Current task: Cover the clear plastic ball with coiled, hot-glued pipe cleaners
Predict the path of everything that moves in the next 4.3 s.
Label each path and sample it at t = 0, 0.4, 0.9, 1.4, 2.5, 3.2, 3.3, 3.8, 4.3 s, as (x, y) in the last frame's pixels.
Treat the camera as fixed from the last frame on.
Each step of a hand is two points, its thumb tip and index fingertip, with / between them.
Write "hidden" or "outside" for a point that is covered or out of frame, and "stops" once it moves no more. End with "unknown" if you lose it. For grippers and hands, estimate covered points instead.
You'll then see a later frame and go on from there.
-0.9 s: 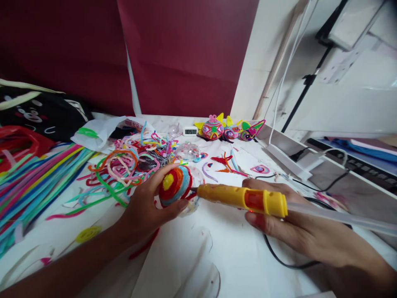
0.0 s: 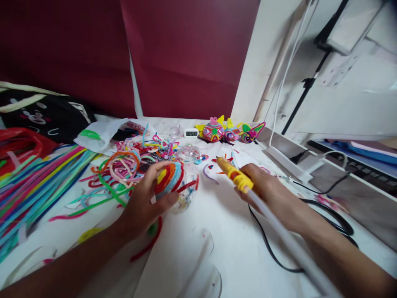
clear plastic ball with coiled pipe cleaners: (176, 185) (176, 187) (187, 197) (190, 203) (192, 210) (197, 243) (200, 248) (219, 227) (241, 167)
yellow hot glue gun: (236, 176) (220, 208) (224, 213) stops
left hand: (178, 188)/(173, 167) (178, 188)/(173, 166) (193, 206)/(187, 177) (197, 214)/(193, 183) (192, 224)/(197, 187) (192, 268)/(198, 182) (192, 273)/(198, 182) (209, 251)/(217, 150) (239, 148)/(217, 121)
right hand: (239, 189)/(238, 184) (234, 215)/(225, 203) (212, 214)/(212, 207) (212, 206)/(215, 212) (208, 208)/(213, 192) (215, 266)/(196, 203) (218, 276)/(197, 207) (235, 261)/(234, 193) (263, 178)/(265, 151)

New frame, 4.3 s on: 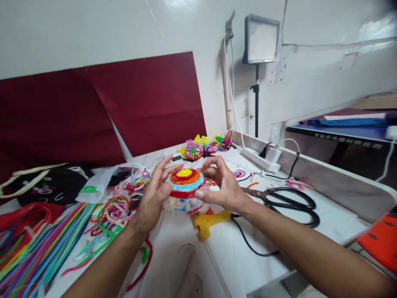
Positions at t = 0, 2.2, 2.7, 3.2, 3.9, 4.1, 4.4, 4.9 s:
clear plastic ball with coiled pipe cleaners: (185, 189) (188, 189) (187, 190) (189, 191) (187, 195) (185, 196) (185, 197) (185, 200)
orange pipe cleaner: (118, 198) (118, 198) (118, 198) (116, 199) (113, 201) (129, 202) (155, 204) (149, 203)
right hand: (191, 195)/(206, 169) (192, 203)/(205, 172) (192, 205)/(206, 173) (194, 201)/(207, 171) (191, 206)/(204, 174) (190, 208)/(202, 176) (189, 210)/(201, 177) (188, 215)/(198, 181)

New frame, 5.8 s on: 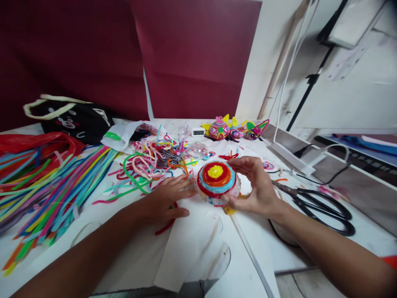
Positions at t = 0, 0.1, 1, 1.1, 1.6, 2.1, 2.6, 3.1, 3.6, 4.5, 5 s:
clear plastic ball with coiled pipe cleaners: (218, 182) (219, 180) (192, 189) (189, 189) (188, 185) (186, 184) (184, 183) (186, 181) (188, 183) (189, 181) (191, 183)
yellow hot glue gun: (230, 209) (230, 209) (230, 209) (230, 209) (230, 209) (230, 209) (230, 209) (230, 199) (227, 199) (253, 201) (250, 205)
left hand: (188, 214)/(197, 193) (187, 209)/(197, 192) (171, 173)/(175, 168) (170, 172)/(173, 166) (189, 206)/(187, 169) (188, 203)/(189, 168) (187, 195)/(186, 163) (186, 192)/(185, 163) (188, 194)/(186, 168) (194, 188)/(187, 167) (196, 192)/(190, 169)
right hand: (221, 198)/(234, 166) (222, 196)/(236, 165) (192, 200)/(200, 174) (190, 200)/(197, 173) (188, 198)/(195, 173) (186, 199)/(195, 171) (199, 179)/(194, 172) (249, 194)/(238, 193) (241, 203)/(228, 195) (244, 207)/(231, 207) (239, 210)/(229, 209)

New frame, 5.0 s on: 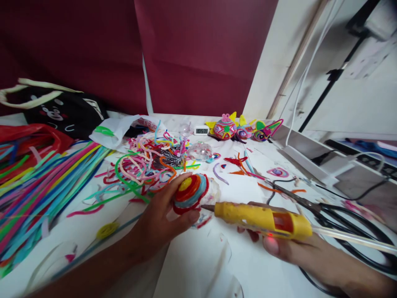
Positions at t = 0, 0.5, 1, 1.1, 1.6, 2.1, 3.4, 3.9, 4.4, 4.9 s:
yellow hot glue gun: (261, 219) (263, 231) (266, 236) (267, 238) (270, 241) (275, 242) (275, 242) (274, 234) (244, 223) (273, 221)
left hand: (200, 210)/(192, 176) (203, 212)/(192, 176) (202, 213)/(192, 176) (201, 215)/(193, 176) (202, 215)/(194, 175) (202, 219)/(197, 178) (194, 212)/(194, 181) (187, 206)/(188, 178) (187, 204)/(188, 177) (193, 214)/(197, 184)
right hand: (258, 240)/(240, 230) (254, 258)/(246, 249) (256, 255)/(250, 244) (254, 254)/(250, 242) (254, 261)/(252, 246) (260, 260)/(253, 249) (260, 264)/(245, 237) (272, 242)/(256, 226) (260, 233)/(244, 216) (207, 228)/(205, 201)

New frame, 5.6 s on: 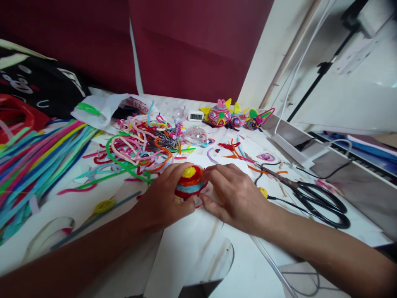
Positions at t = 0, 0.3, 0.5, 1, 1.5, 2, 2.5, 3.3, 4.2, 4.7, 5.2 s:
clear plastic ball with coiled pipe cleaners: (190, 184) (195, 188) (196, 190) (196, 189) (195, 187) (196, 186) (197, 183) (195, 181) (198, 181) stops
left hand: (190, 193)/(194, 167) (191, 202)/(200, 173) (191, 203)/(201, 173) (191, 203)/(201, 174) (191, 201)/(196, 174) (193, 200)/(199, 170) (186, 197)/(196, 176) (182, 200)/(196, 176) (187, 202)/(199, 177) (186, 203)/(199, 176) (195, 203)/(205, 174)
right hand: (199, 194)/(202, 187) (202, 202)/(203, 192) (201, 203)/(202, 194) (203, 201)/(203, 200) (199, 199)/(201, 196) (197, 201)/(200, 194) (202, 189)/(198, 193) (190, 196)/(189, 198) (200, 203)/(196, 200) (201, 198)/(196, 196) (213, 191)/(207, 194)

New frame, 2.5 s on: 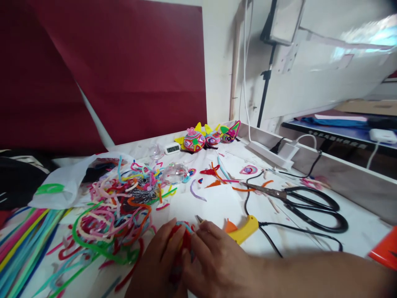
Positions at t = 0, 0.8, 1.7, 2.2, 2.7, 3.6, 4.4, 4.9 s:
clear plastic ball with coiled pipe cleaners: (182, 244) (182, 237) (185, 238) (183, 242) (184, 246) (181, 249) (178, 255) (178, 255)
orange pipe cleaner: (146, 208) (146, 208) (146, 208) (146, 208) (146, 208) (146, 208) (149, 195) (151, 186)
left hand: (177, 263)/(182, 232) (174, 268)/(181, 232) (178, 270)/(184, 234) (178, 272)/(183, 232) (187, 270)/(187, 230) (186, 271)/(187, 231) (139, 223)/(142, 228) (134, 194)/(141, 196)
right hand: (185, 258)/(184, 261) (177, 266)/(178, 267) (190, 271)/(185, 271) (189, 265)/(183, 264) (200, 251)/(196, 255) (190, 247)/(193, 250) (194, 222)/(196, 231) (169, 191)/(157, 185)

